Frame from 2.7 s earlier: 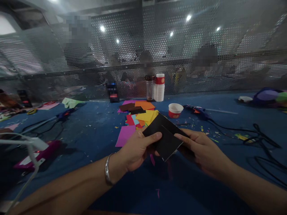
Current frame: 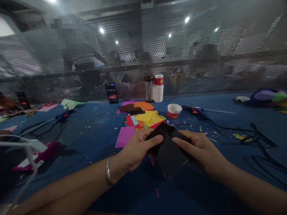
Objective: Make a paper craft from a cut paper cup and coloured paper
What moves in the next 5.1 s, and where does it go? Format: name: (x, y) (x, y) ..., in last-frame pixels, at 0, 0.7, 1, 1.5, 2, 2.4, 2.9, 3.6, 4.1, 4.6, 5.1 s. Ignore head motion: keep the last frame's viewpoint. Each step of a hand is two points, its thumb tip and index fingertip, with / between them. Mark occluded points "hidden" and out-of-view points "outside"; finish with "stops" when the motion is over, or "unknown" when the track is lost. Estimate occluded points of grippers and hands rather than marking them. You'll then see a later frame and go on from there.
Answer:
black paper sheet: (169, 153) (169, 155) (169, 156) (168, 162) (158, 167) (161, 166) (167, 172) (136, 145) (148, 173) (156, 163) (155, 158)
scissors: hidden hidden hidden (180, 151) (177, 151) (175, 151) (172, 151) (180, 131) (176, 137) (175, 138) (177, 136)
small black paper strip: hidden hidden hidden hidden (176, 137) (174, 136) (172, 137) (158, 127) (166, 148) (164, 144) (171, 146)
left hand: (167, 137)/(166, 137) (168, 139)/(167, 141) (169, 141)/(168, 145) (168, 143)/(166, 145) (163, 149)/(160, 151) (164, 149)/(161, 150) (170, 156)/(168, 155) (146, 134)/(148, 130) (161, 158)/(162, 155) (162, 142)/(163, 144) (162, 140)/(163, 142)
right hand: (170, 141)/(172, 147) (170, 143)/(172, 148) (169, 144)/(175, 149) (169, 142)/(174, 149) (168, 143)/(179, 156) (167, 144)/(177, 155) (165, 146)/(176, 155) (173, 136)/(174, 133) (167, 143)/(168, 138) (168, 145)/(167, 139) (171, 143)/(171, 139)

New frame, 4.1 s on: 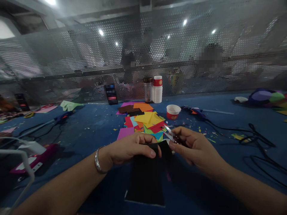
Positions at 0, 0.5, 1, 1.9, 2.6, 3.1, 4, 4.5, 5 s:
black paper sheet: (146, 174) (154, 164) (154, 159) (116, 136) stops
scissors: (175, 138) (174, 139) (176, 136) (176, 136) (169, 141) (166, 149) (166, 150) (168, 147) (172, 145)
small black paper strip: (165, 149) (163, 145) (170, 147) (167, 139) (154, 131) (160, 141) (161, 139) (159, 137) (142, 142)
left hand: (159, 159)/(161, 156) (160, 142)/(162, 144) (160, 141)/(161, 142) (173, 151)/(163, 137) (157, 140)/(157, 120) (155, 152)/(165, 129) (155, 154)/(166, 128) (151, 151)/(165, 126) (140, 149)/(153, 140)
right hand: (166, 144)/(166, 139) (166, 146)/(166, 140) (170, 144)/(170, 140) (169, 140)/(169, 136) (163, 142)/(167, 150) (162, 150)/(169, 160) (162, 152)/(171, 162) (165, 150)/(170, 159) (168, 142)/(171, 152)

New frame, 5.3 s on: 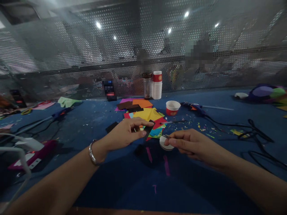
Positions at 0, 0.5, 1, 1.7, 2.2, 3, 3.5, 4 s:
scissors: (168, 137) (167, 139) (168, 140) (170, 137) (185, 134) (183, 139) (182, 138) (187, 148)
small black paper strip: (148, 128) (159, 133) (162, 137) (149, 126) (136, 134) (138, 145) (143, 140) (144, 135)
left hand: (147, 133)/(153, 126) (158, 142)/(164, 127) (161, 147)/(169, 130) (148, 141)/(154, 127) (137, 141)/(144, 135) (139, 154)/(142, 146) (146, 145)/(146, 145) (147, 143)/(149, 139)
right hand: (165, 140)/(168, 149) (165, 141)/(167, 150) (165, 142)/(170, 152) (167, 140)/(170, 147) (179, 135)/(183, 137) (179, 140)/(183, 139) (179, 138)/(183, 139) (173, 136)/(172, 138)

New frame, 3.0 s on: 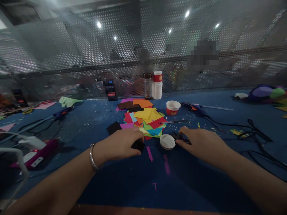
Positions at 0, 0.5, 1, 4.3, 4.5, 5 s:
scissors: (183, 139) (182, 138) (186, 145) stops
small black paper strip: (138, 144) (144, 140) (145, 134) (144, 122) stops
blue hot glue gun: (195, 108) (195, 108) (195, 108) hidden (209, 90) (182, 105)
left hand: (139, 153)/(142, 145) (147, 144)/(147, 144) (148, 142)/(150, 139) (146, 126)/(145, 118) (144, 126)/(146, 117) (144, 125)/(145, 115)
right hand: (179, 139)/(183, 138) (179, 138)/(183, 139) (174, 136)/(172, 137) unknown

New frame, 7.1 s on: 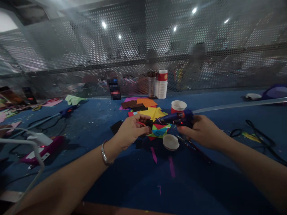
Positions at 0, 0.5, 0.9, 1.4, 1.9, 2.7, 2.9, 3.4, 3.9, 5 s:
small black paper strip: (149, 124) (149, 122) (149, 123) (150, 122) (151, 124) (152, 126) (152, 126) (152, 127) (157, 132) (158, 133)
blue hot glue gun: (178, 119) (179, 120) (180, 118) (206, 103) (205, 114) stops
purple paper strip: (172, 167) (172, 167) (172, 167) (172, 167) (172, 167) (172, 167) (172, 166) (168, 153) (164, 139) (165, 137)
left hand: (151, 129)/(150, 119) (152, 128)/(150, 118) (152, 126)/(149, 117) (150, 127)/(149, 117) (151, 129)/(152, 118) (154, 131)/(153, 121) (154, 131)/(153, 121) (154, 132)/(153, 122) (159, 142)/(158, 127) (164, 138)/(159, 131)
right hand: (178, 127)/(183, 133) (178, 127)/(184, 132) (177, 125)/(188, 131) (198, 103)/(201, 111) (209, 109)/(213, 116) (177, 170)/(175, 163) (178, 168)/(176, 163) (176, 174)/(178, 178) (165, 140)/(172, 141) (165, 139)/(171, 138)

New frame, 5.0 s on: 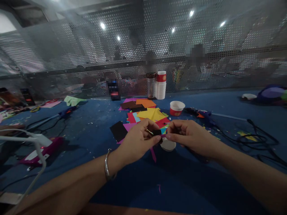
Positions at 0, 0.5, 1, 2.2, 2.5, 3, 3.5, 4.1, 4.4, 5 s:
small black paper strip: (157, 133) (157, 133) (158, 134) (159, 135) (158, 135) (160, 133) (160, 134) (152, 131) (148, 126) (151, 125)
purple paper strip: (164, 136) (162, 136) (162, 137) (163, 137) (162, 137) (160, 126) (161, 126) (157, 128) (147, 120) (145, 124)
left hand: (163, 138)/(158, 130) (161, 138)/(159, 132) (163, 139)/(160, 131) (166, 141)/(160, 132) (164, 140)/(160, 132) (161, 131)/(154, 128) (163, 135)/(161, 127) (164, 137)/(157, 125) (160, 133)/(155, 121) (160, 133)/(154, 120)
right hand: (163, 138)/(170, 138) (163, 137)/(168, 136) (163, 138)/(165, 141) (163, 138)/(166, 142) (162, 139)/(166, 143) (163, 136)/(163, 137) (164, 135)/(164, 138) (168, 130)/(168, 133) (179, 132)/(186, 136) (202, 118)/(210, 121)

